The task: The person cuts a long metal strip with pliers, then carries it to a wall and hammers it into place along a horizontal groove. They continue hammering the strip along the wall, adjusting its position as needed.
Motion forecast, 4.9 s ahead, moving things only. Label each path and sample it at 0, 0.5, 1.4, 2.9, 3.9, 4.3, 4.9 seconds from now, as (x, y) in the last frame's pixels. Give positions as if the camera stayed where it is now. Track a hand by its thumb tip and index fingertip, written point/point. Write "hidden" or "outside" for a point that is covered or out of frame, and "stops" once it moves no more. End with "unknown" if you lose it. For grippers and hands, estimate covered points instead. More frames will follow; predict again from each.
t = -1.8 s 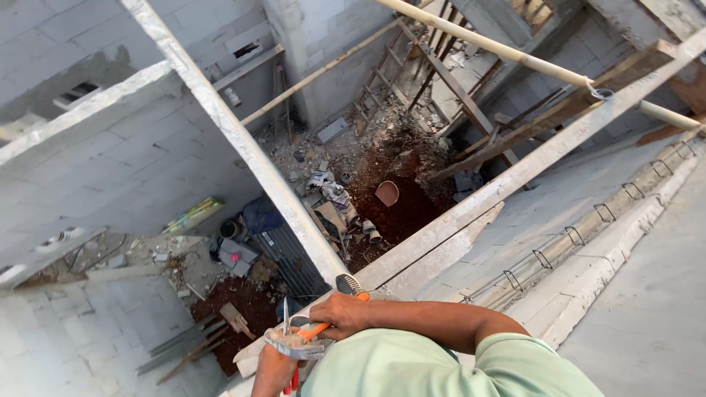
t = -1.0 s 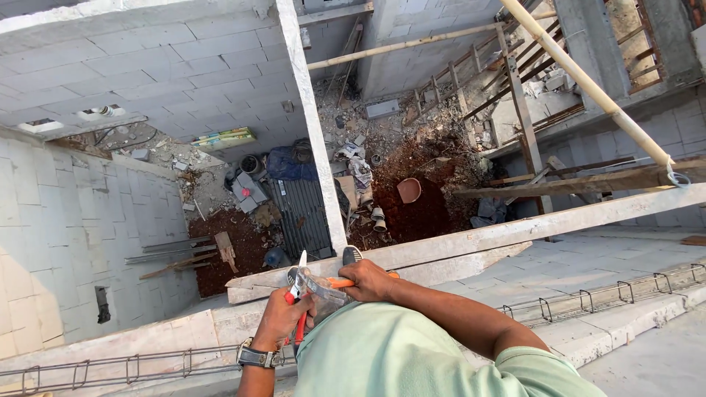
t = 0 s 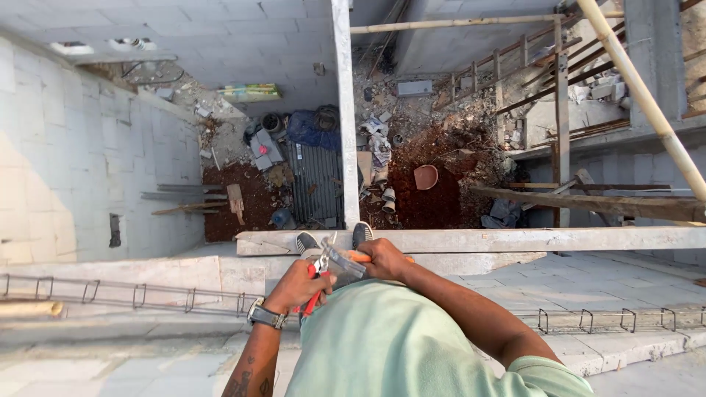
orange-handled claw hammer: (355, 258) (362, 260) (352, 239) (345, 262) (331, 262) (298, 262) (294, 231)
red-handled tin snips: (317, 270) (310, 274) (303, 277) (304, 266) (279, 272) (230, 269) (224, 229)
left hand: (332, 280)/(329, 283) (323, 287)/(321, 281) (317, 280)/(316, 289) (311, 254)/(322, 268) (289, 273)/(296, 260) (241, 275)/(251, 259) (230, 235)/(245, 216)
right hand: (361, 262)/(363, 259) (362, 268)/(366, 260) (350, 245)/(349, 244) (351, 268)/(347, 261) (338, 268)/(333, 254) (312, 262)/(316, 252) (311, 234)/(310, 223)

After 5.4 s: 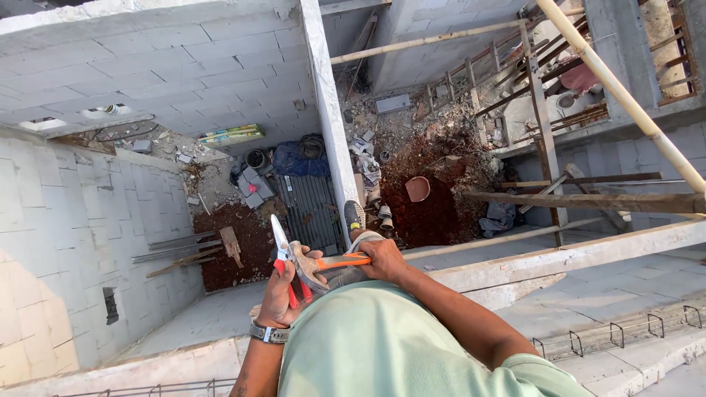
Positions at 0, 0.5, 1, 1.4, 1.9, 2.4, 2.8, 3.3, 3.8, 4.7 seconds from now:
orange-handled claw hammer: (334, 262) (378, 167) (382, 101) outside outside outside outside outside outside outside
red-handled tin snips: (285, 261) (277, 171) (270, 175) (227, 101) (233, 3) outside outside outside outside hidden
left hand: (286, 265)/(304, 251) (285, 165)/(292, 166) (278, 169)/(284, 178) (238, 92)/(246, 106) outside/(247, 9) outside outside outside outside outside
right hand: (353, 264)/(364, 260) (386, 173)/(396, 173) (385, 111)/(398, 113) outside outside outside outside outside outside outside

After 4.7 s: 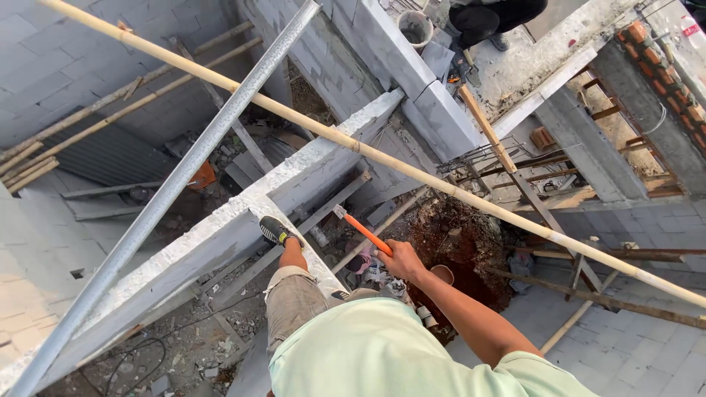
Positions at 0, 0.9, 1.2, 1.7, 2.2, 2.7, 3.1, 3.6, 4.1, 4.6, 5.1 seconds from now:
orange-handled claw hammer: (365, 232) (351, 180) (249, 66) (207, 62) (156, 169) (258, 98) (357, 32) (386, 16) (383, 20) (386, 16) (378, 24)
red-handled tin snips: hidden (113, 210) (187, 130) (192, 53) (149, 157) (253, 95) (361, 34) (395, 23) (390, 27) (392, 22) (383, 32)
left hand: (263, 347)/(278, 356) (112, 187)/(131, 204) (185, 109)/(200, 125) (213, 52)/(209, 54) (176, 158)/(166, 160) (270, 102)/(257, 98) (359, 37)/(359, 32) (391, 21)/(396, 20) (387, 27)/(392, 24) (389, 24)/(396, 21) (380, 33)/(386, 31)
right hand: (375, 252)/(384, 252) (345, 190)/(353, 202) (267, 98)/(271, 89) (241, 64)/(242, 67) (404, 136)/(401, 137) (428, 76)/(431, 75) (433, 66)/(436, 67) (443, 80)/(444, 83) (424, 86)/(424, 88) (438, 100)/(440, 102) (438, 112)/(441, 113)

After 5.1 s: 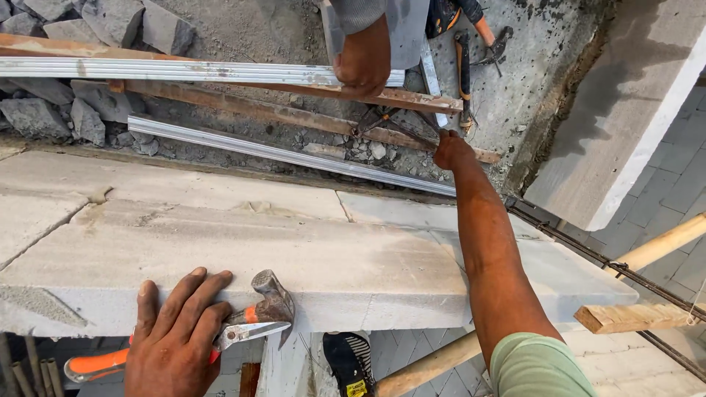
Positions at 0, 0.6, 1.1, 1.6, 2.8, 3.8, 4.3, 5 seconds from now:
orange-handled claw hammer: (182, 342) (195, 342) (182, 335) (176, 345) outside outside outside outside
red-handled tin snips: (226, 336) (235, 344) (231, 333) (222, 331) outside outside outside outside
short metal channel strip: (431, 77) (431, 77) (431, 77) (447, 157) outside outside outside outside
left hand: (220, 338)/(228, 315) (233, 327)/(233, 322) (226, 335)/(233, 309) (201, 333)/(215, 317) outside outside outside outside
right hand: (443, 150)/(444, 131) (428, 145)/(434, 119) (450, 151)/(455, 139) (464, 224)/(479, 215) outside outside outside outside

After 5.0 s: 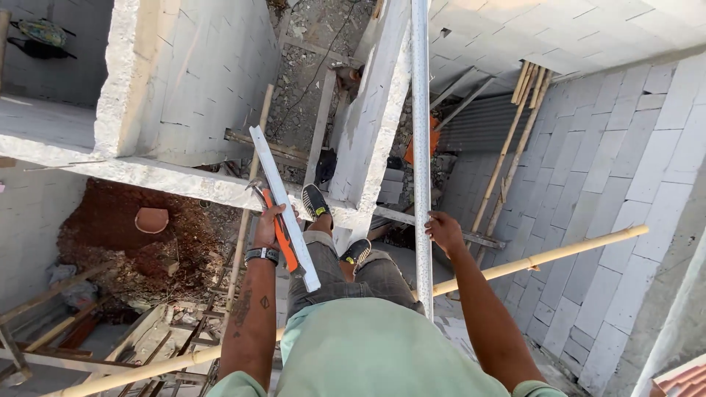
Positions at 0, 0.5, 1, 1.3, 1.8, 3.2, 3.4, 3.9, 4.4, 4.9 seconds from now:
orange-handled claw hammer: (278, 228) (257, 206) (267, 201) (267, 190) (238, 196) (235, 195) (236, 196) (240, 199) (243, 195) (281, 165)
red-handled tin snips: (266, 204) hidden hidden hidden hidden hidden hidden hidden hidden (263, 155)
short metal channel strip: (285, 208) (268, 195) (263, 185) (263, 187) (225, 199) (222, 195) (221, 196) (226, 200) (232, 193) (268, 149)
short metal channel strip: hidden hidden hidden hidden (279, 98) (279, 98) (279, 98) (296, 74) (274, 138) (272, 152)
left hand: (283, 206)/(291, 202) (266, 184)/(273, 179) (270, 180)/(267, 182) (267, 178)/(260, 180) (232, 187)/(221, 193) (230, 188)/(221, 197) (231, 190)/(222, 199) (231, 190)/(218, 199) (233, 184)/(230, 190) (265, 149)/(264, 151)
right hand: (432, 221)/(428, 213) (424, 203)/(420, 203) (393, 138)/(393, 144) (355, 124)/(352, 125) (320, 154)/(318, 156) (332, 111)/(331, 113) (339, 105)/(339, 107) (326, 66)/(321, 61) (269, 136)/(268, 138) (267, 154)/(266, 151)

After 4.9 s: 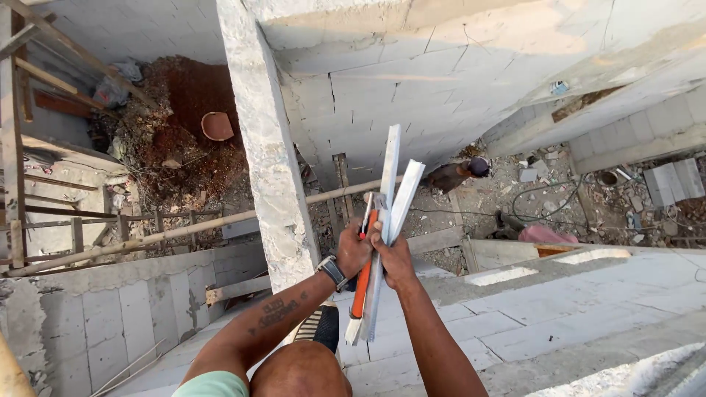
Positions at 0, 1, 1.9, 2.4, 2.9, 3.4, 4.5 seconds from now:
orange-handled claw hammer: (363, 265) hidden hidden hidden outside outside outside
red-handled tin snips: (365, 224) hidden hidden hidden hidden outside outside
short metal channel strip: (378, 226) hidden hidden hidden outside outside outside

